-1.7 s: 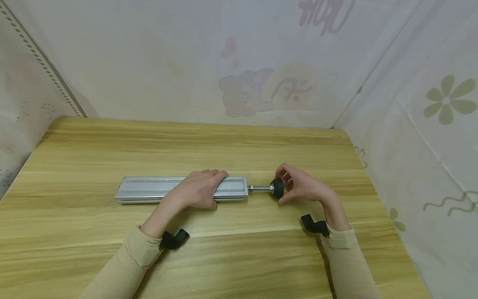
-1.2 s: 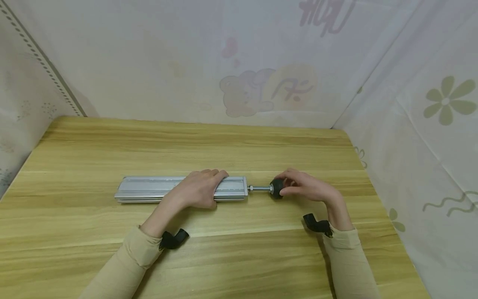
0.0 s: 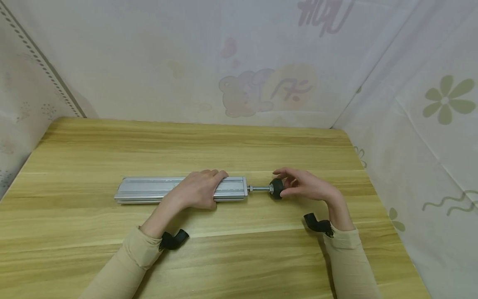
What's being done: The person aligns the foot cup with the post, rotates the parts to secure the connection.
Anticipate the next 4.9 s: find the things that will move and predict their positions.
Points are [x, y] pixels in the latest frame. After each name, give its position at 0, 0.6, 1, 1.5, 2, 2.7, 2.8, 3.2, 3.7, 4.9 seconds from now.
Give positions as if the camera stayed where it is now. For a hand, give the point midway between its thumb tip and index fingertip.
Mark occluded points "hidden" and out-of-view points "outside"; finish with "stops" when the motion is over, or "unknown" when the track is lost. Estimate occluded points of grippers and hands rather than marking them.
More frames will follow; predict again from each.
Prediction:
right hand: [271, 186] [272, 188] [272, 185] [270, 185] [301, 156] [290, 171] [286, 171] [274, 172] [270, 184] [270, 190]

